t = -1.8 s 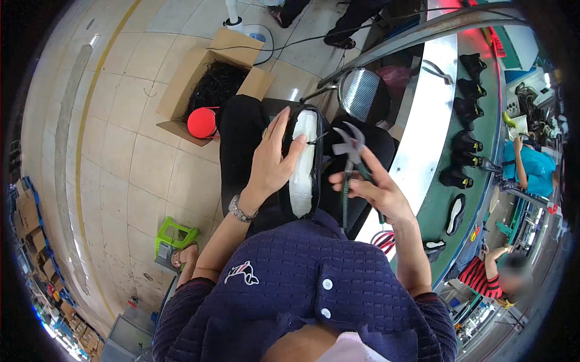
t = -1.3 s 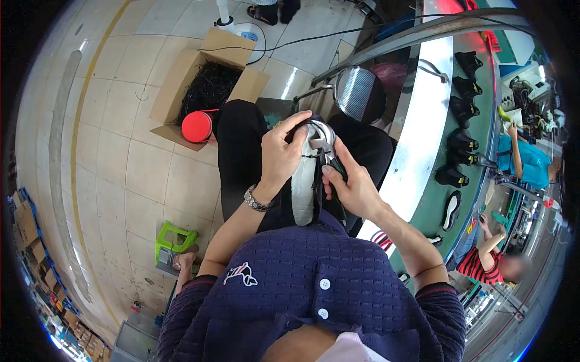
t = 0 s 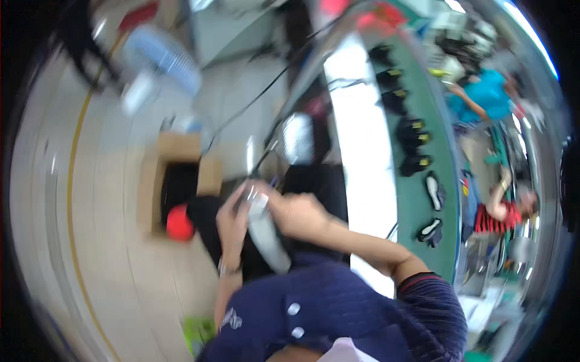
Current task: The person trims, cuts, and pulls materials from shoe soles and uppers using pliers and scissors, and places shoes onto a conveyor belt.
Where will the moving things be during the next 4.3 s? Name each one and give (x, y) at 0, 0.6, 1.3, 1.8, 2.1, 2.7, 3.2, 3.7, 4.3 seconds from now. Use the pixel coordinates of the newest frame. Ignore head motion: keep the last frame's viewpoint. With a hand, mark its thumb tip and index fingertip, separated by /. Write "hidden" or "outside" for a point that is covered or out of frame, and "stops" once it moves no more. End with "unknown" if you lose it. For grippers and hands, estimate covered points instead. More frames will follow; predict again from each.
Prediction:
black shoe with white insole: (266, 231) (272, 239) (265, 227) (270, 233) (267, 238) (268, 235) (282, 238) (282, 238) (309, 205)
green-handled lasting pliers: (263, 195) (362, 195) (363, 200) (363, 200) (363, 200) (363, 200) (363, 200) (361, 191) (360, 199)
red-handled scissors: (379, 250) (379, 250) (371, 241) (323, 254) (306, 258) (321, 233) (380, 233) stops
left hand: (247, 201)/(245, 184) (254, 211)/(251, 201) (256, 216)/(249, 207) (257, 217)/(252, 217) (255, 224)/(252, 225) (242, 220)/(240, 213) (188, 249)/(196, 239) (225, 194)/(220, 179) (291, 187)/(293, 168)
right hand: (280, 210)/(262, 182) (350, 211)/(361, 198) (361, 246)/(368, 246) (332, 261)/(317, 263) (319, 245)/(309, 271) (314, 242)/(318, 252) (369, 238)/(376, 239) (346, 195)/(362, 186) (354, 190)/(354, 187)

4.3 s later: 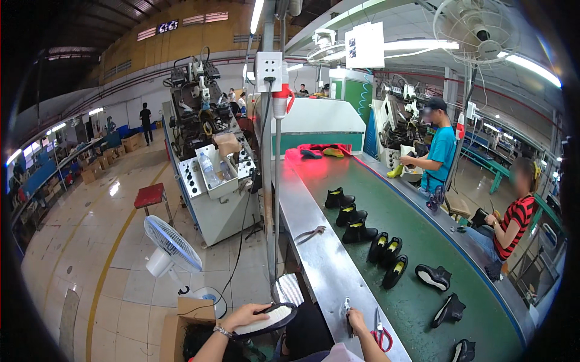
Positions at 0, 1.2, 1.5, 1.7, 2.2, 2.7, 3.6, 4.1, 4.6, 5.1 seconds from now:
black shoe with white insole: (266, 319) (258, 314) (258, 313) (255, 314) (255, 312) (247, 318) (248, 309) (246, 312) (253, 316) (241, 317)
green-handled lasting pliers: (348, 315) (320, 309) (319, 308) (312, 312) (294, 314) (283, 309) (266, 280) (268, 287) (272, 307) (254, 302)
left hand: (269, 318)/(271, 306) (255, 304)/(255, 301) (254, 303)/(255, 301) (253, 299)/(254, 295) (254, 297)/(251, 298) (273, 327)/(253, 301) (272, 327)/(263, 309) (269, 329)/(258, 312) (269, 333)/(260, 319) (260, 332)/(252, 317)
right hand: (345, 311)/(346, 309) (315, 315)/(316, 311) (312, 316)/(314, 311) (304, 318)/(306, 311) (290, 321)/(289, 310) (289, 318)/(283, 305) (280, 298)/(278, 279) (281, 308)/(274, 290) (280, 319)/(272, 301) (276, 313)/(263, 293)

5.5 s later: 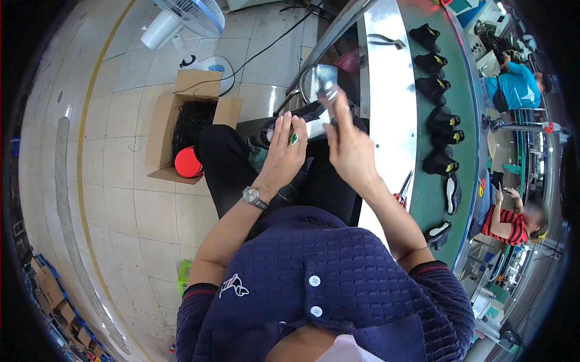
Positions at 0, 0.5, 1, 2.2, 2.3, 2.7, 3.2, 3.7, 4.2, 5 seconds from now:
black shoe with white insole: (304, 127) (298, 115) (308, 147) (266, 168) (268, 180) (272, 171) (274, 169) (274, 168) (280, 166) (296, 148)
green-handled lasting pliers: (330, 101) (305, 101) (333, 122) (271, 173) (262, 167) (251, 147) (251, 173) (259, 182) (331, 124) (379, 147)
left hand: (297, 143)/(299, 122) (281, 142)/(278, 112) (286, 168)/(287, 136) (252, 160)/(256, 147) (257, 164)/(252, 149) (268, 162)/(264, 143) (259, 180)/(261, 162) (273, 190)/(251, 159) (287, 164)/(267, 136) (299, 182)/(276, 120)
right hand: (330, 128)/(343, 88) (311, 126)/(312, 84) (336, 139)/(335, 111) (296, 196)/(271, 169) (295, 183)/(258, 156) (276, 157)/(246, 132) (280, 184)/(251, 159) (288, 187)/(258, 165) (327, 142)/(332, 114) (378, 155)/(384, 140)

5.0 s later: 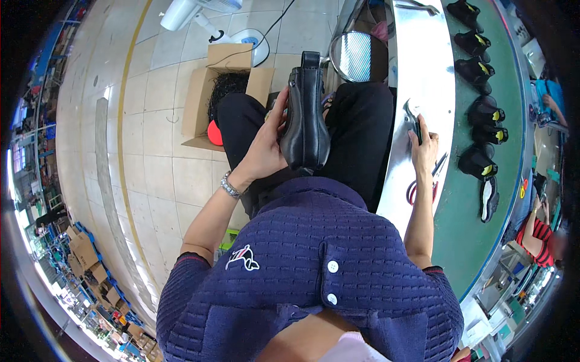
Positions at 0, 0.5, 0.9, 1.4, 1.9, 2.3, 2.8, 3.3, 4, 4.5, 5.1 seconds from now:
black shoe with white insole: (305, 116) (335, 113) (469, 214) (458, 245) stops
black shoe with white insole: (478, 162) (478, 162) (478, 162) (479, 172) (472, 203) (367, 88) (332, 102) (260, 126) (277, 134) (267, 125) (272, 127)
green-handled lasting pliers: (413, 123) (421, 133) (421, 133) (421, 133) (421, 133) (421, 133) (421, 133) (419, 124) (305, 121) (302, 112) (304, 52)
left hand: (308, 153)/(281, 86) (339, 165)/(331, 101) (381, 163)/(393, 125) (366, 159)/(374, 135) (394, 194)/(432, 150) (361, 147)/(347, 61) (325, 150)/(314, 76) (262, 155)/(248, 121) (271, 124)/(271, 106) (270, 105)/(266, 87) (267, 114)/(273, 96)
right hand: (412, 132)/(420, 116) (338, 180)/(359, 117) (458, 219)/(471, 226) (469, 179)/(479, 180) (502, 191)/(501, 201) (363, 149)/(408, 74) (340, 157)/(355, 108) (416, 136)/(428, 124) (311, 137)/(310, 104) (298, 125)/(303, 94) (302, 93)/(292, 44)

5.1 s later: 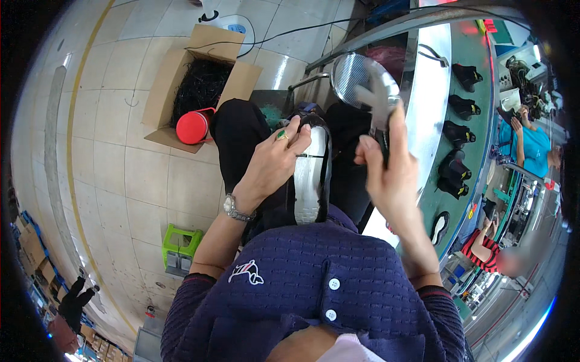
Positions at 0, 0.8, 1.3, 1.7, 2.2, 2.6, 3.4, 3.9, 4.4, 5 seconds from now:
black shoe with white insole: (310, 172) (307, 169) (307, 166) (310, 154) (301, 167) (309, 176) (306, 173) stops
green-handled lasting pliers: (381, 118) (336, 139) (406, 160) (407, 164) (409, 171) (409, 171) (409, 171) (409, 173) (411, 166) (411, 162)
red-handled scissors: (403, 220) (403, 220) (403, 220) (399, 218) (389, 213) (336, 217) (395, 221) (407, 216) stops
left hand: (292, 147)/(307, 131) (289, 132)/(291, 114) (290, 145)/(302, 122) (313, 162)/(284, 133) (283, 166)/(278, 159) (299, 174)/(286, 152) (295, 172)/(293, 173) (219, 125)/(204, 107) (295, 170)/(277, 140) (295, 171)/(276, 144)
right hand: (359, 152)/(371, 103) (345, 158)/(353, 122) (398, 172)/(413, 163) (393, 174)/(412, 163) (399, 226)/(368, 198) (342, 213)/(330, 231) (386, 217)/(389, 220) (387, 172)/(404, 169) (396, 164)/(414, 160) (398, 163)/(413, 159)

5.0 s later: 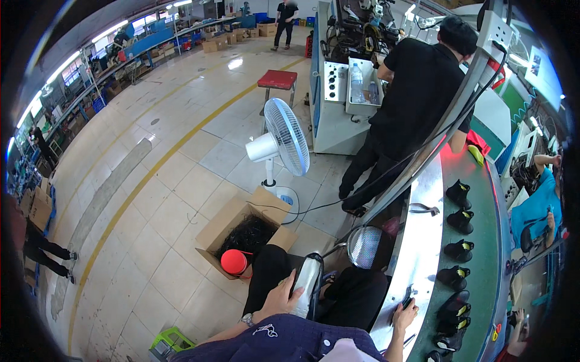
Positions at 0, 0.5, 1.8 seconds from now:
black shoe with white insole: (306, 286) (319, 294) (241, 261)
green-handled lasting pliers: (407, 299) (407, 303) (262, 282)
left hand: (301, 289)/(293, 271) (324, 302)/(339, 288) (122, 360)/(93, 315)

